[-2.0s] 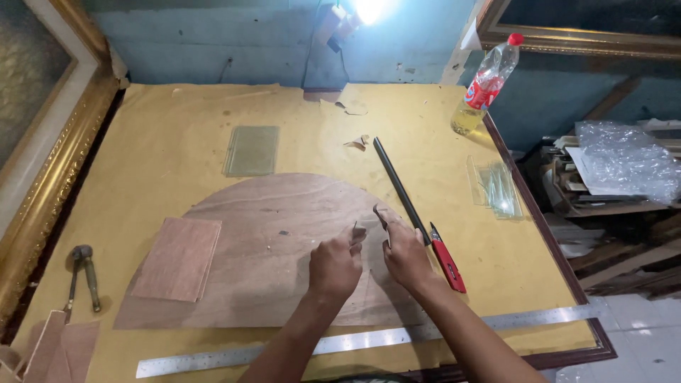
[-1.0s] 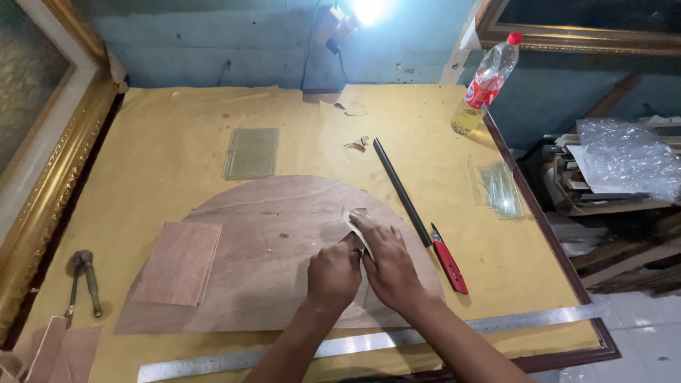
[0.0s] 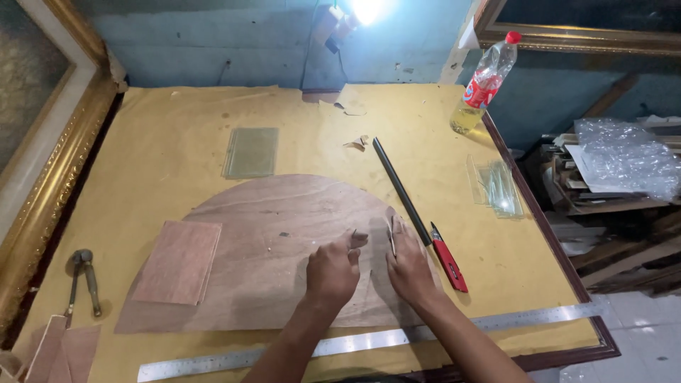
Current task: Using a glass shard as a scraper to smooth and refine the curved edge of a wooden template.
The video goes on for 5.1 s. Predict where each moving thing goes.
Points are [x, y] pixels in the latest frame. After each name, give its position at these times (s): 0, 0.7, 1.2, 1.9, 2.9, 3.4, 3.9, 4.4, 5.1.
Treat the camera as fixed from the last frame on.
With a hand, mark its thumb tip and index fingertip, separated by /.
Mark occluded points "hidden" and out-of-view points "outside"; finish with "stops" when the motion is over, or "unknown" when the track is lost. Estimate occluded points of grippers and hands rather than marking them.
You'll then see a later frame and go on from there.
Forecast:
folded sandpaper piece: [392, 231] [388, 223] [362, 215] [376, 212] [361, 219] [377, 219] [380, 218] [414, 216] [415, 249]
small clear glass pane: [358, 244] [364, 238] [361, 237] [365, 239] [358, 239] [359, 245] [361, 243] [342, 262] [371, 258]
left hand: [357, 249]/[355, 235] [362, 245]/[363, 232] [370, 247]/[362, 239] [366, 265]/[359, 224] [365, 246]/[356, 222] [359, 252]/[356, 240] [361, 251]/[358, 233] [342, 259]/[339, 253] [367, 260]/[367, 267]
right hand: [391, 252]/[394, 216] [388, 246]/[386, 211] [370, 250]/[358, 206] [377, 247]/[371, 206] [373, 255]/[356, 214] [388, 249]/[374, 210] [389, 245]/[376, 210] [422, 239]/[415, 212] [417, 271]/[413, 251]

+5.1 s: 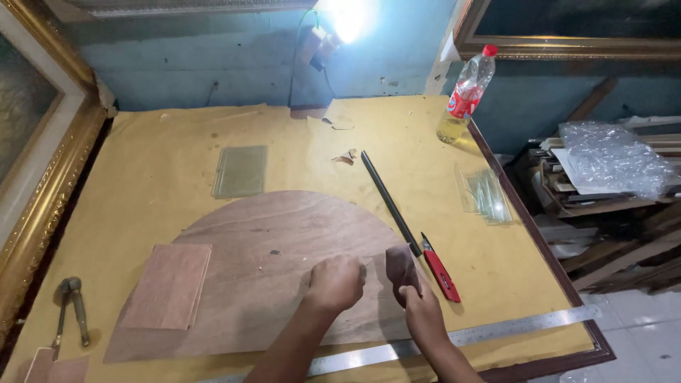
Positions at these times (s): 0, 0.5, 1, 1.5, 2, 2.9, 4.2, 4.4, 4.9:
folded sandpaper piece: [401, 266] [376, 236] [374, 233] [341, 255] [366, 239] [374, 235] [377, 240] [359, 244] [368, 245]
left hand: [355, 279]/[355, 285] [354, 268]/[354, 258] [355, 267]/[359, 250] [344, 279]/[347, 286] [356, 271]/[353, 279] [355, 264]/[360, 252] [354, 270]/[357, 255] [353, 267]/[350, 272] [357, 267]/[357, 265]
right hand: [403, 289]/[401, 268] [380, 277]/[370, 229] [384, 266]/[366, 220] [352, 286]/[329, 249] [382, 275]/[359, 232] [383, 267]/[365, 225] [380, 269]/[370, 229] [365, 279]/[352, 236] [364, 281]/[362, 237]

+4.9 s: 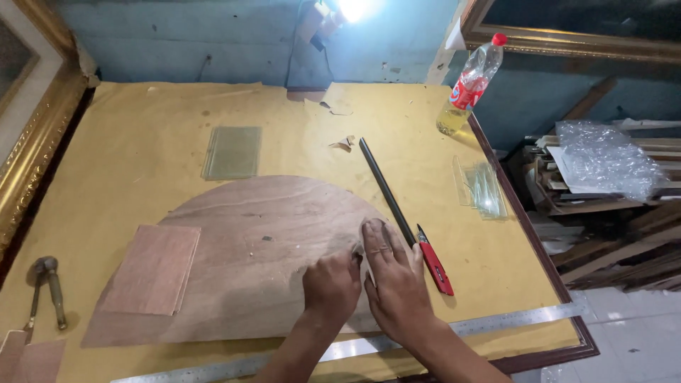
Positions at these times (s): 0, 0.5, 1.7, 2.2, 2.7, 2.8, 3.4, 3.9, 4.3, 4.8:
folded sandpaper piece: [370, 233] [376, 225] [359, 229] [362, 230] [363, 229] [350, 233] [340, 239] [358, 231] [411, 235] [364, 236]
small clear glass pane: [358, 259] [351, 255] [353, 255] [352, 256] [353, 252] [349, 258] [345, 267] [346, 260] [335, 270] [346, 255]
left hand: [356, 256]/[356, 253] [350, 256]/[352, 240] [354, 250]/[347, 266] [353, 252]/[350, 255] [353, 252]/[349, 253] [346, 256]/[349, 257] [344, 261]/[345, 264] [345, 262]/[349, 251] [329, 270]/[339, 263] [346, 261]/[353, 235]
right hand: [365, 270]/[365, 225] [374, 255]/[369, 212] [366, 266]/[349, 223] [369, 258]/[353, 218] [367, 259]/[356, 215] [362, 271]/[344, 227] [359, 272]/[339, 227] [369, 262]/[352, 223] [417, 263]/[403, 252] [369, 279]/[360, 227]

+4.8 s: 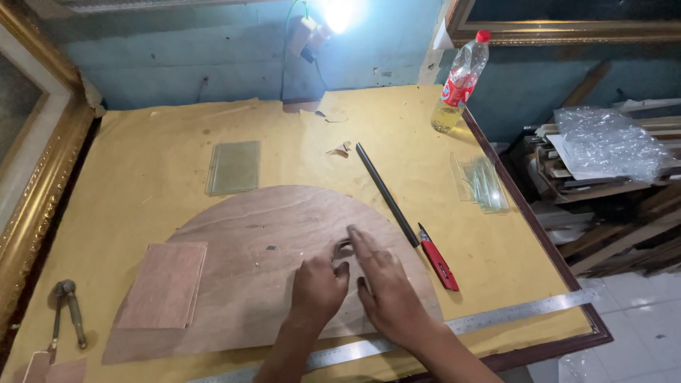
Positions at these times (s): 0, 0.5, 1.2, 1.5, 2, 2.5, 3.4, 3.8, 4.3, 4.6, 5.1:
folded sandpaper piece: [355, 240] [340, 239] [322, 253] [348, 243] [351, 242] [363, 236] [350, 240] [393, 245] [378, 236] [362, 230] [385, 277]
small clear glass pane: [343, 260] [326, 269] [319, 281] [323, 274] [337, 274] [323, 280] [322, 278] [313, 293] [357, 270] [354, 271] [269, 291]
left hand: [343, 266]/[348, 240] [341, 264]/[339, 260] [333, 266]/[331, 271] [340, 266]/[343, 251] [350, 266]/[346, 264] [345, 263]/[342, 260] [343, 263]/[348, 256] [329, 283]/[333, 278] [361, 265]/[363, 257] [357, 265]/[361, 259] [298, 253]/[305, 247]
right hand: [364, 282]/[351, 231] [352, 274]/[335, 233] [334, 287]/[318, 245] [364, 270]/[342, 234] [369, 271]/[350, 236] [373, 263]/[362, 227] [367, 273]/[349, 231] [408, 263]/[398, 266] [377, 275]/[379, 228] [369, 263]/[361, 220] [387, 288]/[394, 245]

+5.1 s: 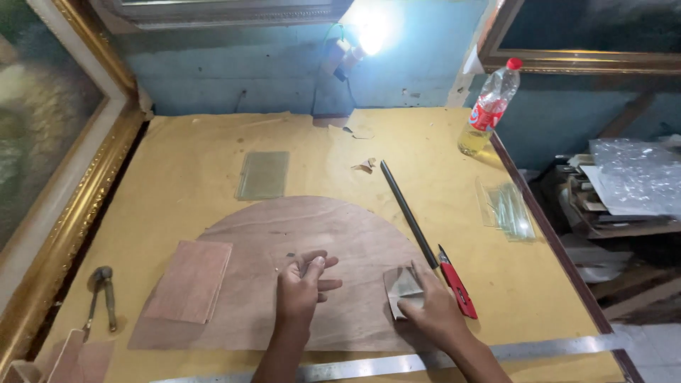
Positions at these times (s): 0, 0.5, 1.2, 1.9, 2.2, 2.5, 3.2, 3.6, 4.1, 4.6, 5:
folded sandpaper piece: [402, 290] [423, 315] [423, 315] [444, 330] [447, 329] [451, 333] [451, 369] [451, 369] [410, 320] [376, 279] [342, 271]
small clear glass pane: [311, 271] [376, 301] [367, 269] [308, 245] [304, 233] [209, 183] stops
left hand: [320, 259]/[326, 254] [345, 278]/[358, 277] [330, 281]/[329, 271] [288, 266]/[286, 262] [288, 254]/[291, 250] [291, 255]/[281, 247] [346, 295]/[373, 292] [326, 284]/[353, 276] [333, 301]/[335, 298] [319, 278]/[328, 322] [234, 313]/[223, 296]
right hand: [403, 303]/[412, 261] [416, 289]/[410, 276] [409, 256]/[393, 256] [443, 329]/[440, 331] [448, 331]/[443, 333] [451, 334]/[444, 331] [362, 332]/[344, 300] [363, 309]/[350, 272] [388, 331]/[390, 302] [370, 282]/[385, 294] [349, 288]/[358, 287]

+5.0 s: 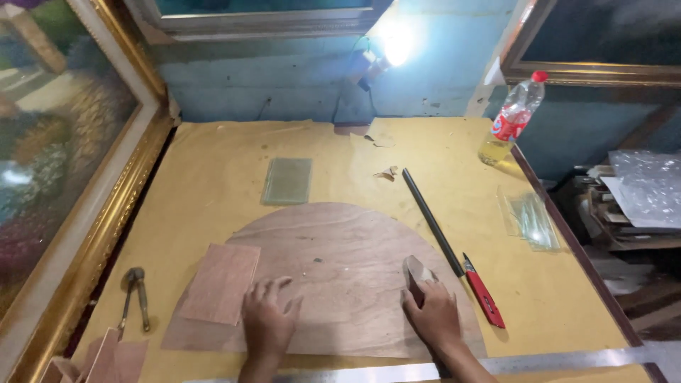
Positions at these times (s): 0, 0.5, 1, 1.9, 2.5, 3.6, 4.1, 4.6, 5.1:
folded sandpaper piece: [417, 273] [422, 281] [422, 281] [430, 278] [433, 276] [389, 248] [402, 255] [419, 267] [408, 256]
small plywood rectangle: [221, 283] [243, 253] [241, 267] [352, 247] [367, 261] [379, 271] [392, 279] [403, 282] [394, 275]
left hand: [298, 298]/[290, 281] [257, 293]/[208, 257] [255, 308]/[217, 262] [358, 258]/[342, 231] [355, 258]/[339, 228] [380, 271]/[377, 260] [398, 268]/[384, 275] [406, 273]/[391, 276] [398, 266]/[384, 274]
right hand: [405, 293]/[413, 294] [416, 298]/[423, 303] [414, 299]/[422, 304] [418, 300]/[427, 304] [423, 296]/[426, 293] [386, 277]/[383, 241] [404, 277]/[393, 252] [420, 278]/[406, 261] [397, 281]/[403, 244]

